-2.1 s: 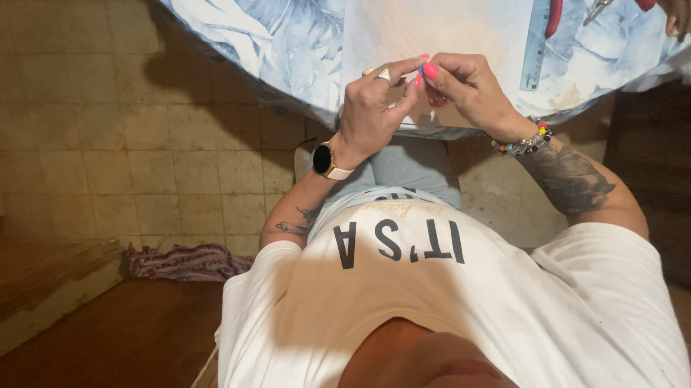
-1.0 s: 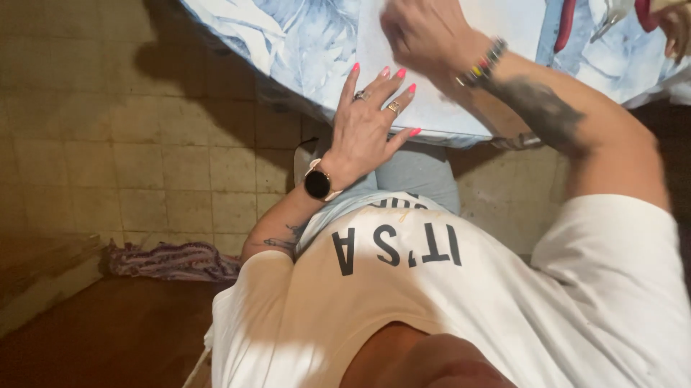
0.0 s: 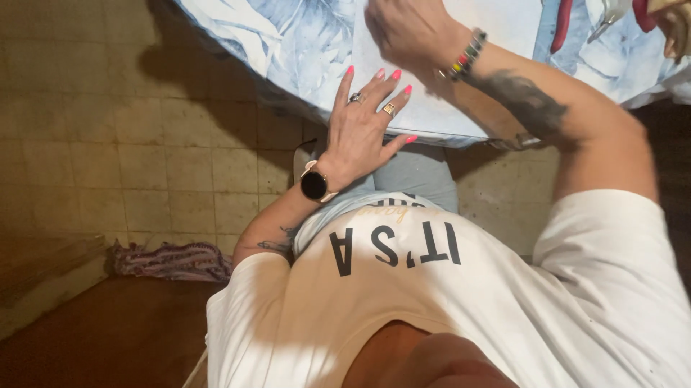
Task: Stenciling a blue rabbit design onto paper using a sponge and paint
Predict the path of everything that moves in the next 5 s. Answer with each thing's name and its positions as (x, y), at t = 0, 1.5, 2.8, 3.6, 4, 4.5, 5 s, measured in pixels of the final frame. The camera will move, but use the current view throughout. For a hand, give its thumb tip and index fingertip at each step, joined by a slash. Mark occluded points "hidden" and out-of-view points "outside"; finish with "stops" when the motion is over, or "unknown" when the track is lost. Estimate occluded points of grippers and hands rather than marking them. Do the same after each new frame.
left hand: (414, 136)/(407, 91) (413, 90)/(413, 60) (422, 94)/(420, 52) (430, 91)/(434, 53) (406, 117)/(408, 90) (409, 125)/(408, 91) (411, 88)/(416, 52)
right hand: (374, 29)/(391, 34) (437, 73)/(453, 83) (447, 67)/(440, 92) (439, 73)/(434, 95) unknown

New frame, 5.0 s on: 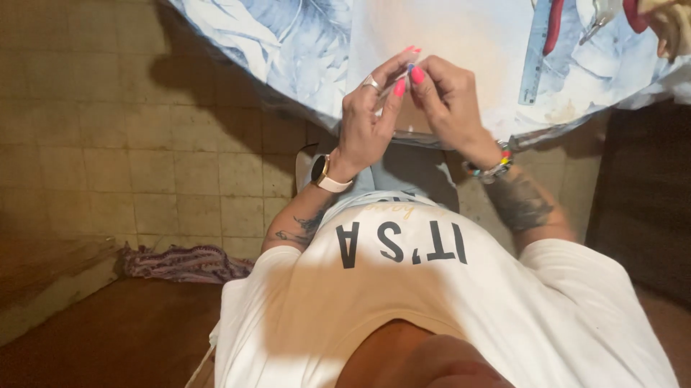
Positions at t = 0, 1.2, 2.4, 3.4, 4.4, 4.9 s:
small blue mosaic piece: (410, 68) (416, 73) hidden hidden hidden (409, 97)
left hand: (402, 86)/(407, 51) (400, 62)/(423, 65) (394, 124)/(396, 100) (408, 78)/(411, 88) (408, 97)/(413, 85) (388, 94)/(403, 84)
right hand: (414, 69)/(415, 92) (425, 76)/(411, 93) (377, 38)/(392, 39) (409, 87)/(403, 101) (413, 99)/(403, 100) (411, 94)/(415, 114)

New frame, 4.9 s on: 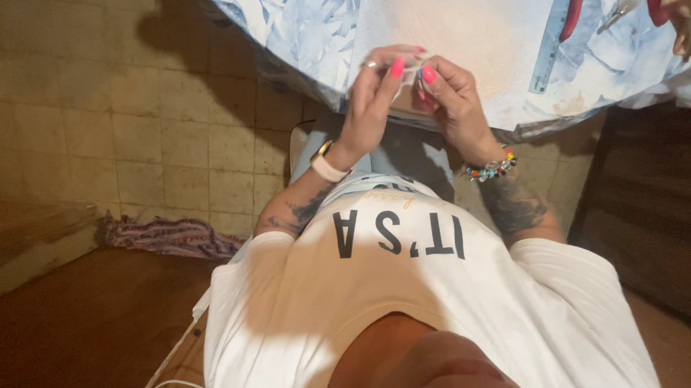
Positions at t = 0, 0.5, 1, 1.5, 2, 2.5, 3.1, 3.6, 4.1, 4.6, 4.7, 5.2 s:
small blue mosaic piece: (420, 74) (428, 66) (437, 58) (436, 63) (440, 58) (435, 63) (433, 63) (432, 71) outside outside outside outside
left hand: (399, 68)/(415, 59) (406, 111)/(406, 83) (415, 82)/(420, 49) (432, 54)/(442, 57) (433, 60)/(447, 54) (436, 72)/(446, 36) (430, 70)/(444, 50) (432, 81)/(442, 57) (401, 2)/outside outside outside outside
right hand: (423, 71)/(424, 94) (400, 47)/(408, 51) (451, 60)/(452, 73) (445, 64)/(433, 84) (449, 63)/(428, 78) (439, 67)/(424, 81) (442, 70)/(431, 92) (439, 67)/(422, 80) outside outside outside outside

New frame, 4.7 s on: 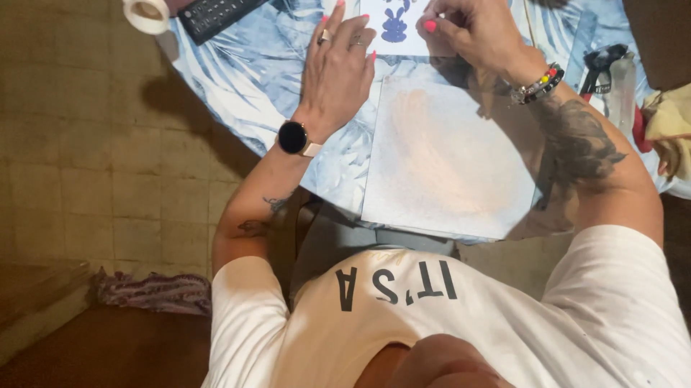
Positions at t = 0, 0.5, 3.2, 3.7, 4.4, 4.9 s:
small blue mosaic piece: (440, 69) (431, 25) hidden hidden hidden hidden
long thin wooden stick: (528, 20) hidden hidden hidden (526, 24) (513, 22)
right hand: (425, 20)/(424, 26) (437, 20)/(438, 10) unknown

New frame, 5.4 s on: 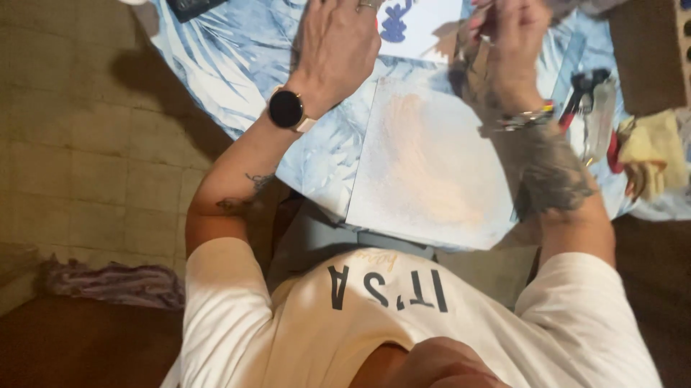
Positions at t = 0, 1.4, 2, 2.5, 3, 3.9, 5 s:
long thin wooden stick: (494, 27) outside outside outside outside outside outside
right hand: outside/(485, 16) outside/(433, 10) outside/(436, 10) outside/(433, 6) outside/(437, 15) outside outside

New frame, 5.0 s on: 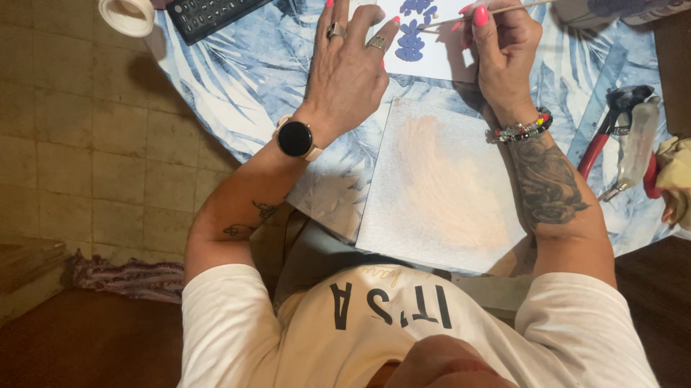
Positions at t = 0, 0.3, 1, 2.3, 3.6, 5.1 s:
long thin wooden stick: (537, 3) (536, 4) (533, 5) (544, 35) (544, 35) hidden
left hand: (378, 62)/(394, 24) (378, 61)/(394, 22) (378, 60)/(393, 22) (377, 64)/(389, 27) (377, 66)/(390, 26) (458, 214)/(448, 214)
right hand: (479, 9)/(466, 18) (477, 10)/(461, 19) (475, 11)/(462, 19) (534, 95)/(564, 117) (426, 36)/(422, 29) (482, 180)/(484, 186)

